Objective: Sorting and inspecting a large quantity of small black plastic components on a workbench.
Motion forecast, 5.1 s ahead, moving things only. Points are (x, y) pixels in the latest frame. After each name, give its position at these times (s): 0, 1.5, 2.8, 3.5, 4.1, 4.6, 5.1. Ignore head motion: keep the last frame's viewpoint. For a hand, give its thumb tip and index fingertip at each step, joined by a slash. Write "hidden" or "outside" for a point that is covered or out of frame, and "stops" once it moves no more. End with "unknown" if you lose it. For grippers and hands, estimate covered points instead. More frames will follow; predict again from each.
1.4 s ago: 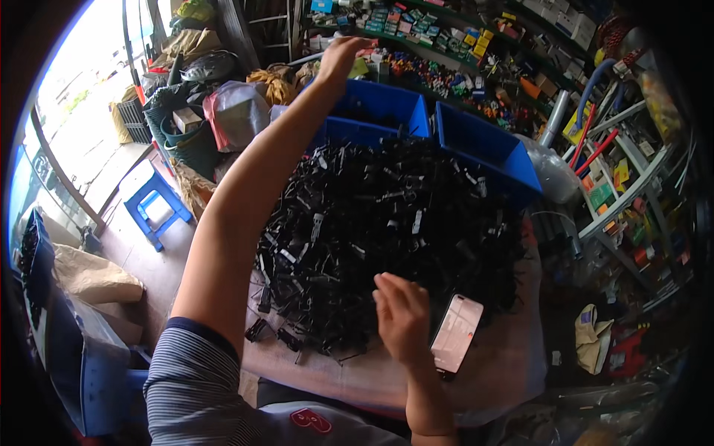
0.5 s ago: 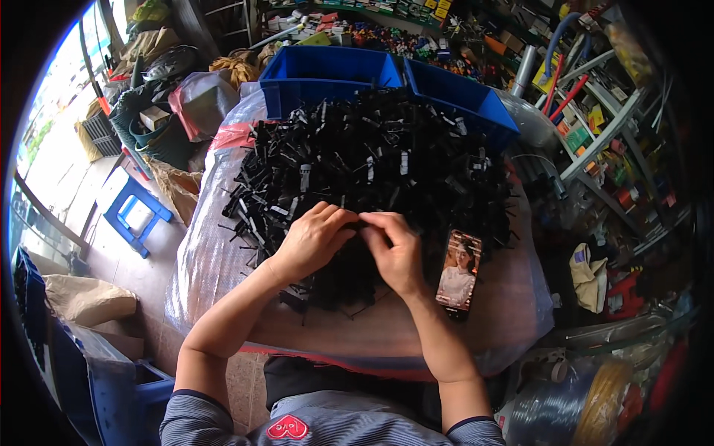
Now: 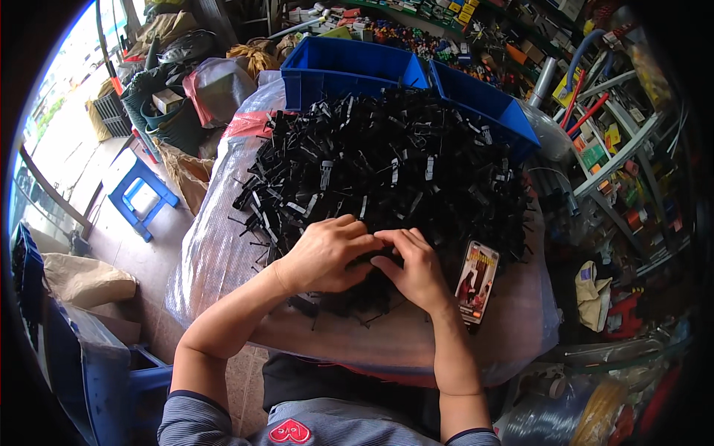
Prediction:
small black plastic part: (377, 252) (378, 244) (328, 204) (350, 248) (331, 223) (344, 239) (342, 246)
left hand: (360, 263)/(378, 245) (370, 255)/(375, 236) (333, 206)/(331, 199) (380, 256)/(376, 237) (366, 229)/(363, 230) (377, 242)/(368, 244) (373, 246)/(361, 233)
right hand: (381, 254)/(381, 235) (387, 248)/(387, 242) (390, 264)/(385, 251) (395, 247)/(395, 232) (373, 276)/(387, 226) (380, 251)/(379, 224) (376, 246)/(378, 228)

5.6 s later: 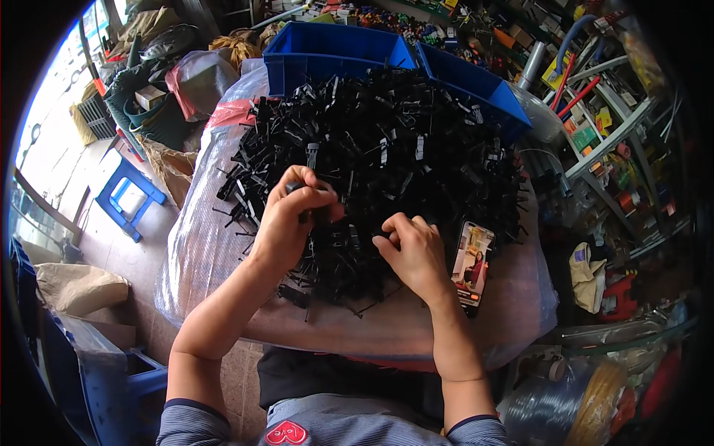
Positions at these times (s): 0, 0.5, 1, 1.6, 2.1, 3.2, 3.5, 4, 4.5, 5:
small black plastic part: (295, 188) (323, 219) (333, 238) (325, 218) (334, 231) (330, 227) (331, 242) hidden hidden hidden
small black plastic part: hidden (365, 220) (369, 229) (376, 232) (367, 228) hidden hidden hidden hidden hidden
small black plastic part: hidden hidden hidden hidden hidden (382, 223) (371, 232) (365, 233) (368, 232) (365, 219)
left hand: (327, 194)/(320, 183) (365, 227)/(358, 222) (368, 244)/(362, 224) (362, 223)/(361, 223) (368, 232)/(356, 227) (369, 232)/(359, 217) (370, 247)/(365, 229) (356, 212)/(351, 223) (365, 225)/(358, 232) (367, 226)/(355, 221)
right hand: (379, 236)/(389, 227) (386, 225)/(396, 201) (386, 230)/(377, 215) (367, 245)/(373, 210) (372, 238)/(374, 214) (407, 226)/(409, 204) (382, 238)/(381, 224) (365, 258)/(369, 210) (369, 245)/(370, 211) (365, 232)/(366, 209)

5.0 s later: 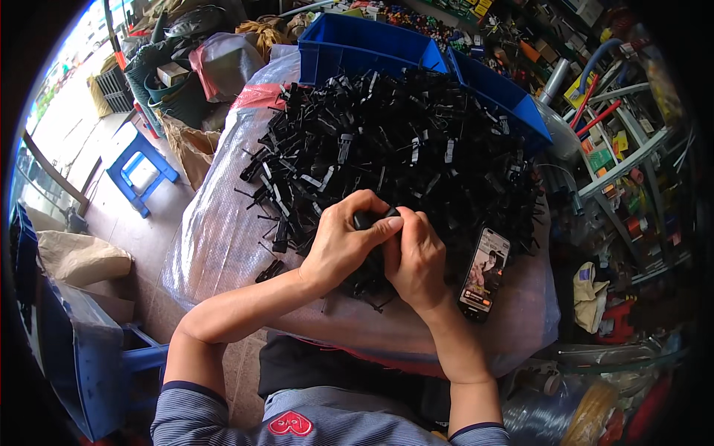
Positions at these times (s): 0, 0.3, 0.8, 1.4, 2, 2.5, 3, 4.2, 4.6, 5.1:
small black plastic part: hidden hidden (413, 219) (402, 225) (403, 231) (403, 234) (397, 215) hidden hidden hidden
small black plastic part: hidden hidden hidden hidden hidden hidden hidden (413, 224) (392, 239) (390, 244)
left hand: (394, 221)/(382, 216) (356, 174)/(348, 172) (396, 225)/(396, 209) (393, 234)/(394, 216) (393, 238)/(396, 222) (394, 233)/(387, 234) (385, 214)/(376, 206) (406, 236)/(405, 238) (385, 252)/(393, 227) (383, 252)/(391, 232)
right hand: (390, 227)/(394, 205) (410, 253)/(408, 236) (435, 219)/(433, 205) (413, 234)/(414, 220) (414, 239)/(408, 222) (392, 244)/(404, 217) (395, 239)/(407, 206) (422, 236)/(442, 207) (404, 243)/(408, 234) (401, 241)/(398, 238)

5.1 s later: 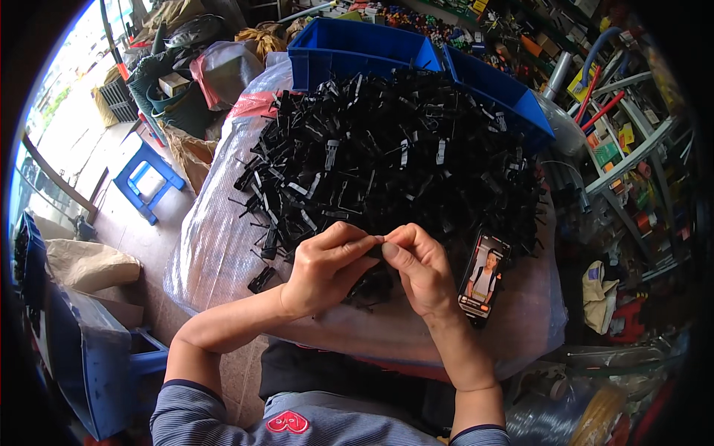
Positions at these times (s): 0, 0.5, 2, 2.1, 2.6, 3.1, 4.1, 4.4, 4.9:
small black plastic part: hidden hidden (378, 254) (379, 256) (367, 243) (371, 248) hidden hidden hidden
handful of black plastic parts: hidden hidden hidden hidden hidden hidden (324, 207) (336, 230) (345, 249)
left hand: (370, 259)/(377, 239) (374, 255)/(369, 254) (375, 269)/(370, 251) (374, 270)/(371, 250) (367, 241)/(358, 238) (374, 255)/(364, 252) (338, 213)/(347, 194) (368, 246)/(369, 231) (379, 259)/(373, 249)
right hand: (388, 247)/(386, 244) (377, 262)/(379, 232) (389, 259)/(391, 251) (388, 261)/(389, 250) (373, 274)/(379, 232) (376, 258)/(375, 231) (408, 264)/(401, 251) (410, 249)/(417, 242) (421, 241)/(423, 225)

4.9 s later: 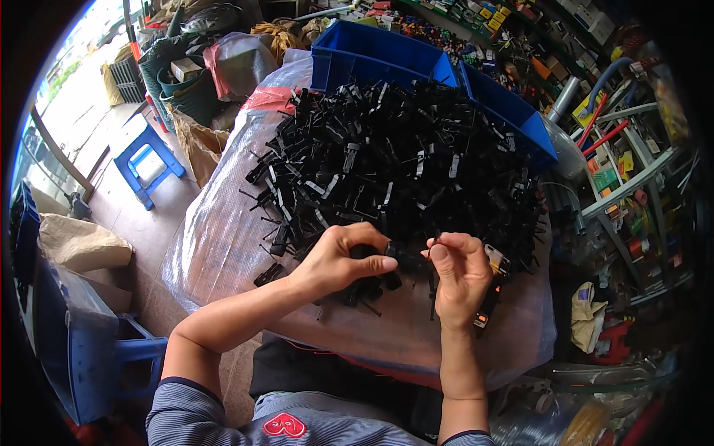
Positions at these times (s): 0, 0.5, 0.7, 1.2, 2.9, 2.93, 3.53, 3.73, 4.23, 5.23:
small black plastic part: (408, 254) (395, 254) (396, 262) (398, 260) hidden hidden hidden hidden hidden hidden
small black plastic part: hidden hidden hidden hidden (406, 252) (406, 251) (395, 264) (395, 252) (391, 259) (386, 242)
handful of black plastic parts: (360, 251) (354, 260) (359, 270) (354, 243) (361, 246) (361, 246) (362, 277) (354, 256) (351, 241) (358, 246)
left hand: (394, 264)/(387, 254) (387, 266)/(392, 247) (387, 272)/(395, 253) (388, 250)/(382, 249) (397, 257)/(396, 244) (398, 259)/(397, 248) (387, 278)/(393, 259) (387, 259)/(382, 245) (385, 247)/(382, 252) (388, 252)/(381, 247)
right hand: (437, 249)/(440, 234) (405, 258)/(406, 251) (406, 260)/(404, 260) (383, 279)/(399, 240) (427, 251)/(437, 228) (432, 250)/(442, 228) (406, 260)/(406, 257) (401, 262)/(397, 247) (388, 282)/(394, 236) (384, 254)/(389, 228)

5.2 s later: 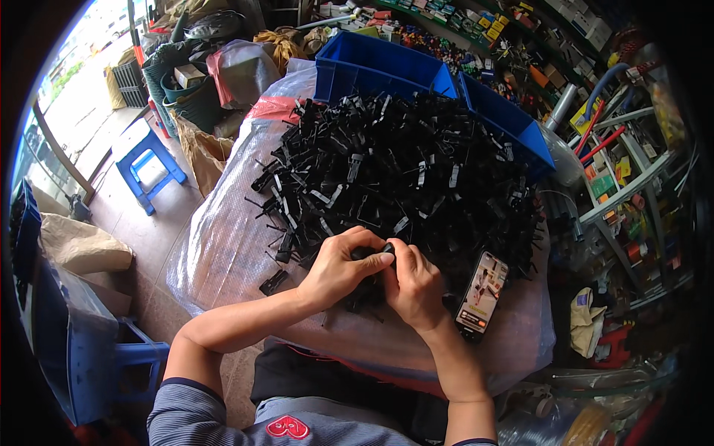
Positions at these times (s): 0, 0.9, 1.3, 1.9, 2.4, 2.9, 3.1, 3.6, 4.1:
small black plastic part: hidden (396, 241) (443, 242) (396, 244) (397, 251) (394, 253) (392, 251) (389, 260) (382, 251)
handful of black plastic parts: (360, 253) (383, 33) hidden hidden hidden hidden hidden hidden hidden
left hand: (389, 259)/(382, 255) (395, 19)/(385, 24) (410, 215)/(420, 183) (388, 259)/(384, 245) (387, 266)/(391, 246) (384, 265)/(386, 249) (384, 243)/(381, 246) (387, 266)/(378, 259) (382, 261)/(375, 250)
right hand: (386, 261)/(391, 236) (405, 252)/(410, 245) (437, 245)/(462, 216) (407, 254)/(414, 231) (405, 257)/(407, 250) (398, 267)/(394, 253) (387, 268)/(403, 233) (385, 265)/(391, 243) (380, 267)/(388, 247)

